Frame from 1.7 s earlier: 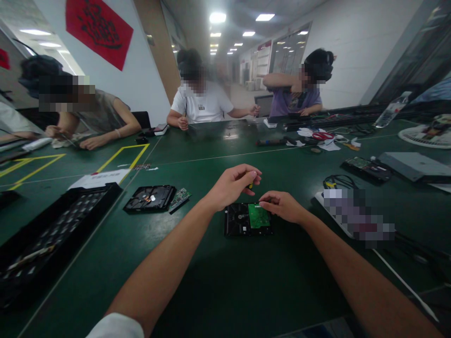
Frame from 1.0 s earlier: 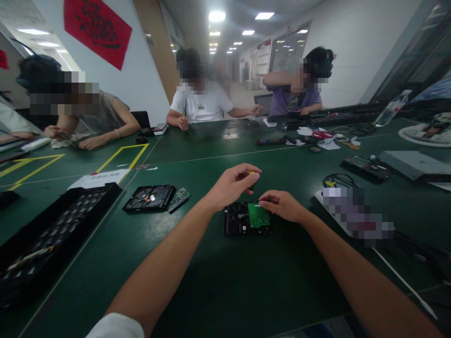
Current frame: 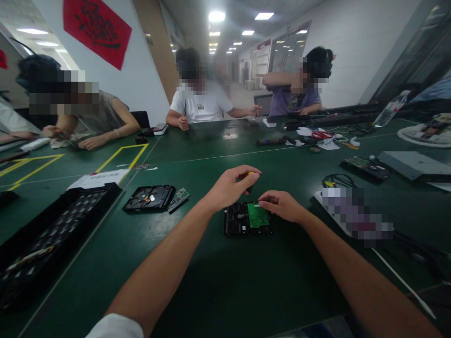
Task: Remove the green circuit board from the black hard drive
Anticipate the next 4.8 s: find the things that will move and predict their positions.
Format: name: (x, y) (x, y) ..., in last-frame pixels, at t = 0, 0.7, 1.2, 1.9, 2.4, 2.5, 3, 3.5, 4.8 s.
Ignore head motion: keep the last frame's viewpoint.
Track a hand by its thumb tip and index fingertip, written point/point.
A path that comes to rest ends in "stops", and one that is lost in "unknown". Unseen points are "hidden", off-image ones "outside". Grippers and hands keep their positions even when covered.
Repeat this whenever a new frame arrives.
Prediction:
left hand: (260, 175)/(263, 174) (259, 174)/(258, 177) (256, 171)/(262, 178) (261, 176)/(260, 179) (253, 170)/(261, 177) (254, 170)/(260, 176) (261, 176)/(259, 180) (251, 169)/(259, 175) (260, 186)/(257, 173)

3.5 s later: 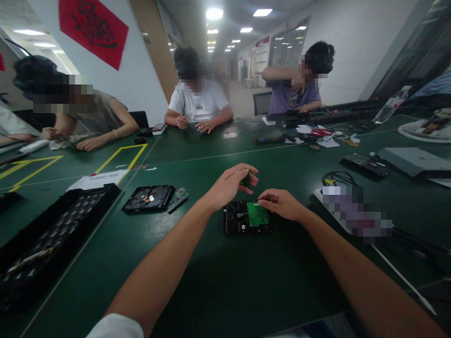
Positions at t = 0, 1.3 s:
left hand: (250, 168)/(258, 174) (258, 185)/(256, 171)

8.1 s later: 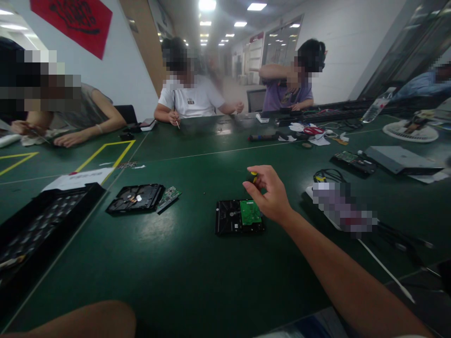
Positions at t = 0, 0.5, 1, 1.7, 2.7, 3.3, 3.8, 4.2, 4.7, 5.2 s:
yellow and black screwdriver: (254, 183) (251, 183) (251, 181) (245, 180) (243, 182) stops
right hand: (248, 184)/(248, 169) (250, 182)/(248, 167) (250, 182)/(250, 167) (245, 187)/(245, 169) (245, 188)/(243, 171) (245, 188)/(244, 173) (240, 192)/(243, 184) (242, 190)/(239, 184) stops

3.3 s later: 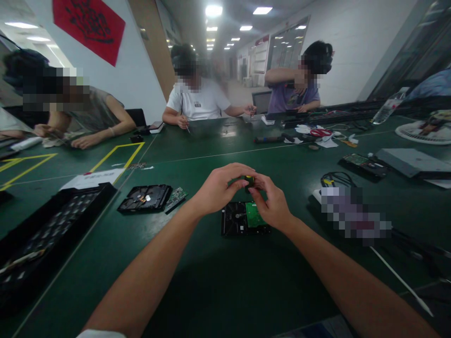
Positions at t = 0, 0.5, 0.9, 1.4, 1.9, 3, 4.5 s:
right hand: (251, 190)/(250, 175) (246, 194)/(249, 186) (249, 192)/(245, 186) (247, 193)/(246, 185) (246, 194)/(246, 183) (248, 194)/(245, 190) (246, 195)/(245, 189)

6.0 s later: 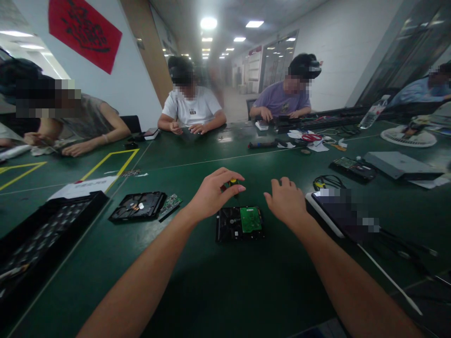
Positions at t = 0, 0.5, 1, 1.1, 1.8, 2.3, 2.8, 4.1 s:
left hand: (244, 187)/(244, 180) (238, 180)/(247, 178) (241, 180)/(247, 179) (242, 180)/(248, 181) (240, 178)/(248, 179) (239, 178)/(247, 178) (241, 177)/(248, 179) (248, 176)/(254, 174)
right hand: (267, 191)/(273, 185) (260, 195)/(262, 199) (258, 197)/(260, 201) (258, 196)/(259, 201) (258, 196)/(260, 201) (258, 192)/(260, 199) (257, 192)/(259, 199) (255, 191)/(256, 199)

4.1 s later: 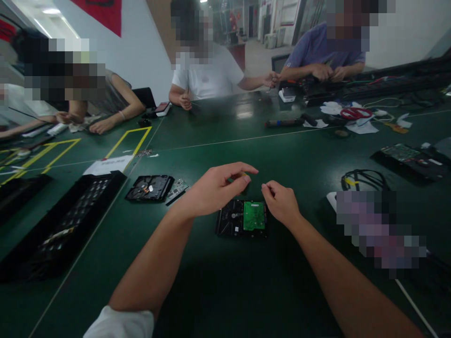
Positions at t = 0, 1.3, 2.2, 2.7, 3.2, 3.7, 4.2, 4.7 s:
left hand: (250, 179)/(260, 174) (253, 183)/(232, 186) (236, 170)/(247, 176) (252, 181)/(251, 180) (239, 172)/(249, 179) (242, 173)/(246, 176) (236, 170)/(243, 173) (243, 176)/(248, 176)
right hand: (264, 186)/(265, 194) (264, 186)/(263, 192) (263, 187)/(263, 193) (263, 186)/(263, 191) (260, 190)/(259, 193) (250, 208)/(252, 202) (250, 202)/(250, 199) (254, 194)/(255, 197)

